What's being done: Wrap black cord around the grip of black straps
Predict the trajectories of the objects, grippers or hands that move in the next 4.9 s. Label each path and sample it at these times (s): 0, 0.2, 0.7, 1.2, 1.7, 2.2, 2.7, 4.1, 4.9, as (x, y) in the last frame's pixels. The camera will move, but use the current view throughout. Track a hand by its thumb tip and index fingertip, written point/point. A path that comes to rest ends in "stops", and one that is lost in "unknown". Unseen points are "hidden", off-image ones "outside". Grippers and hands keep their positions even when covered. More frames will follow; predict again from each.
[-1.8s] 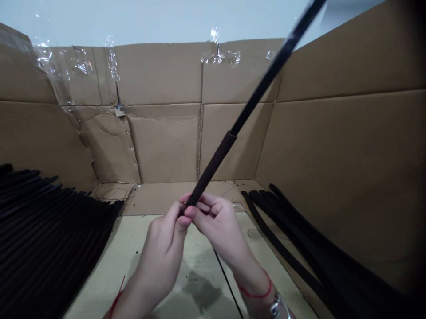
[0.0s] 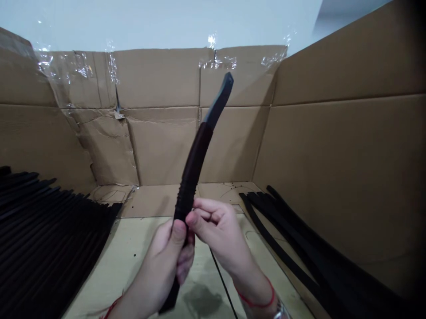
curved black strap with cord-wrapped grip: (191, 173) (205, 172) (209, 179) (201, 181) (197, 177) (196, 180) (205, 175) (204, 175) (210, 172)
thin black cord: (222, 281) (224, 284) (237, 280) (220, 292) (207, 269) (230, 283) (222, 273) (220, 280) (221, 274)
left hand: (185, 217)/(189, 237) (181, 209)/(195, 239) (188, 210)/(208, 241) (181, 205)/(183, 247) (175, 200)/(187, 227) (185, 205)/(197, 229) (184, 203)/(185, 221) (196, 227)/(192, 239) (193, 214)/(191, 224)
right hand: (183, 212)/(181, 216) (189, 198)/(194, 215) (197, 195)/(198, 211) (183, 205)/(183, 219) (186, 205)/(174, 204) (184, 197)/(187, 212) (186, 201)/(179, 202) (187, 208)/(175, 207) (186, 207)/(180, 207)

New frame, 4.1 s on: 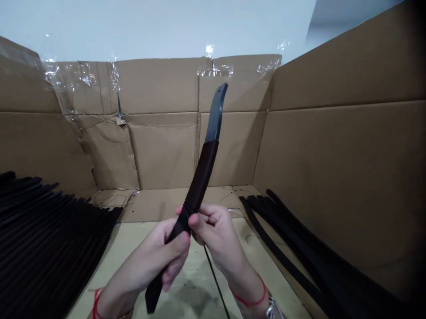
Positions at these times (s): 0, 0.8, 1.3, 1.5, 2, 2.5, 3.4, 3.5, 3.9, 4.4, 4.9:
thin black cord: (216, 282) (218, 275) (224, 285) (217, 277) (218, 277) (227, 287) (230, 294) (226, 296) (218, 299) (215, 291) (212, 274)
left hand: (193, 230)/(191, 242) (191, 218)/(189, 228) (192, 222)/(193, 235) (187, 215)/(195, 232) (190, 217)/(186, 236) (181, 214)/(192, 234) (175, 218)/(182, 249) (175, 216)/(177, 249) (174, 209)/(175, 253) (174, 207)/(174, 256) (182, 213)/(190, 250)
right hand: (185, 212)/(174, 211) (184, 210)/(178, 211) (191, 204)/(184, 207) (183, 205)/(180, 216) (184, 211)/(182, 211) (184, 210)/(180, 209) (176, 221)/(187, 247) (177, 220)/(179, 238) (179, 214)/(177, 227) (178, 214)/(179, 230) (191, 211)/(179, 206)

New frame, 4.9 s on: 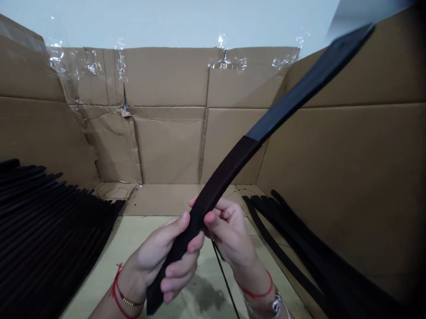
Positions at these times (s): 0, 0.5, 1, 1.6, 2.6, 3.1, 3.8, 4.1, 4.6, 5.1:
curved black strap with cord-wrapped grip: (218, 183) (217, 172) (219, 178) (210, 179) (225, 181) (218, 181) (207, 175) (212, 179) (215, 176) (198, 175)
thin black cord: (224, 277) (241, 290) (232, 279) (235, 288) (238, 296) (237, 284) (233, 282) (237, 289) (229, 282) (244, 307)
left hand: (191, 210)/(199, 249) (195, 214)/(202, 239) (195, 209)/(201, 236) (191, 214)/(194, 256) (185, 208)/(195, 240) (181, 213)/(198, 250) (192, 207)/(198, 232) (197, 221)/(202, 242) (186, 205)/(193, 244) (183, 202)/(188, 246)
right hand: (203, 209)/(187, 202) (201, 200)/(201, 215) (194, 206)/(188, 211) (192, 223)/(187, 226) (191, 221)/(184, 212) (201, 228)/(185, 218) (194, 210)/(184, 211) (193, 217)/(187, 210) (195, 218)/(183, 212) (188, 212)/(194, 230)

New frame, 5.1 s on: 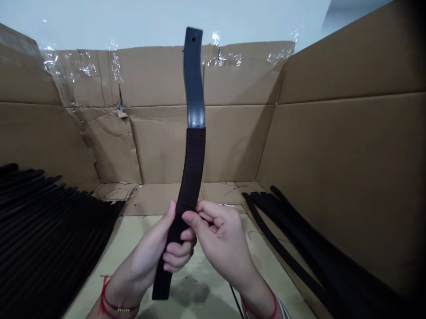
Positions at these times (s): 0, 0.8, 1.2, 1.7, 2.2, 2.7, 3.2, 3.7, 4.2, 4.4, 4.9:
curved black strap with cord-wrapped grip: (192, 173) (195, 177) (188, 177) (194, 175) (197, 172) (187, 174) (201, 174) (186, 176) (200, 172) (196, 174) (177, 182)
thin black cord: (236, 301) (222, 285) (224, 276) (218, 279) (223, 278) (220, 278) (224, 274) (221, 285) (225, 294) (224, 298) (218, 299)
left hand: (177, 200)/(184, 243) (184, 204)/(188, 252) (179, 203)/(184, 241) (185, 204)/(189, 246) (184, 205)/(196, 227) (175, 206)/(191, 235) (183, 199)/(191, 227) (171, 197)/(170, 234) (172, 195)/(187, 215) (175, 195)/(182, 195) (176, 204)/(171, 212)
right hand: (182, 210)/(189, 227) (188, 204)/(201, 219) (196, 196)/(194, 212) (193, 202)/(202, 210) (195, 194)/(199, 210) (191, 200)/(185, 203) (184, 204)/(183, 193) (182, 203)/(187, 219) (183, 201)/(185, 219) (180, 211)/(187, 230) (172, 221)/(188, 242)

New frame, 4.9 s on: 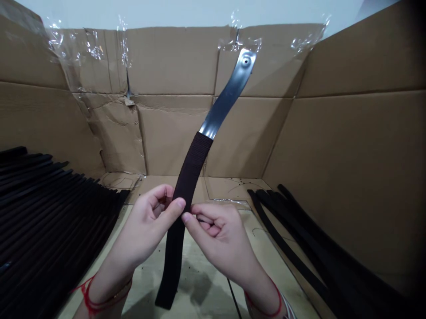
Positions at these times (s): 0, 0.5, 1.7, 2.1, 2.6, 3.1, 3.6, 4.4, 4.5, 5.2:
curved black strap with cord-wrapped grip: (189, 175) (178, 179) (162, 199) (150, 212) (183, 191) (212, 164) (197, 166) (202, 163) (202, 163) (191, 180)
thin black cord: (234, 299) (229, 298) (224, 304) (179, 250) (206, 257) (239, 266) (235, 276) (241, 287) (242, 291) (245, 277)
left hand: (187, 197)/(181, 205) (182, 195)/(181, 202) (169, 184)/(171, 187) (156, 178)/(157, 182) (195, 218)/(199, 228) (203, 202)/(206, 215) (190, 194)/(180, 232) (188, 191)/(198, 232) (185, 190)/(205, 232) (196, 196)/(194, 201)
right hand: (184, 215)/(200, 237) (179, 218)/(194, 238) (170, 235)/(190, 255) (164, 253)/(190, 267) (191, 203)/(192, 214) (206, 189)/(206, 194) (197, 195)/(197, 204) (202, 194)/(202, 219) (201, 196)/(200, 219) (205, 206)/(210, 211)

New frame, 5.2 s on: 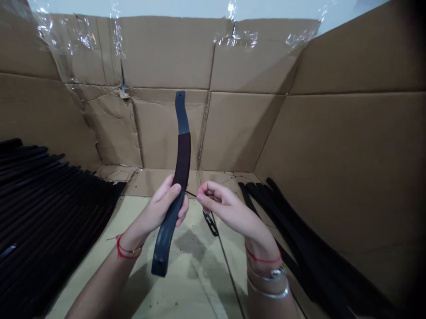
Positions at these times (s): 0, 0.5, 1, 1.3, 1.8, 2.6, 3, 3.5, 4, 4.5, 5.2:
curved black strap with cord-wrapped grip: (182, 172) (155, 188) (161, 200) (166, 204) (172, 208) (173, 210) (165, 205) (172, 208) stops
thin black cord: (223, 251) (224, 258) (196, 278) (190, 287) (193, 289) (189, 290) (186, 289) (187, 294) (187, 295) (187, 295) (187, 292)
small black thread snips: (210, 222) (210, 222) (210, 222) (205, 218) (194, 221) (196, 221) (183, 231) (180, 228) (180, 229) stops
left hand: (186, 186)/(185, 190) (159, 193)/(157, 198) (167, 205)/(169, 208) (171, 210)/(172, 213) (176, 216)/(176, 219) (177, 216)/(174, 223) (170, 212)/(169, 217) (176, 220)/(177, 222) stops
right hand: (194, 195)/(198, 199) (204, 216)/(205, 216) (180, 228)/(183, 223) (202, 219)/(206, 216) (183, 222)/(185, 218) (184, 222)/(188, 220) (183, 223)/(180, 234) (182, 230)/(181, 241) (180, 231)/(182, 242) (181, 230)/(183, 244) (180, 222)/(179, 242)

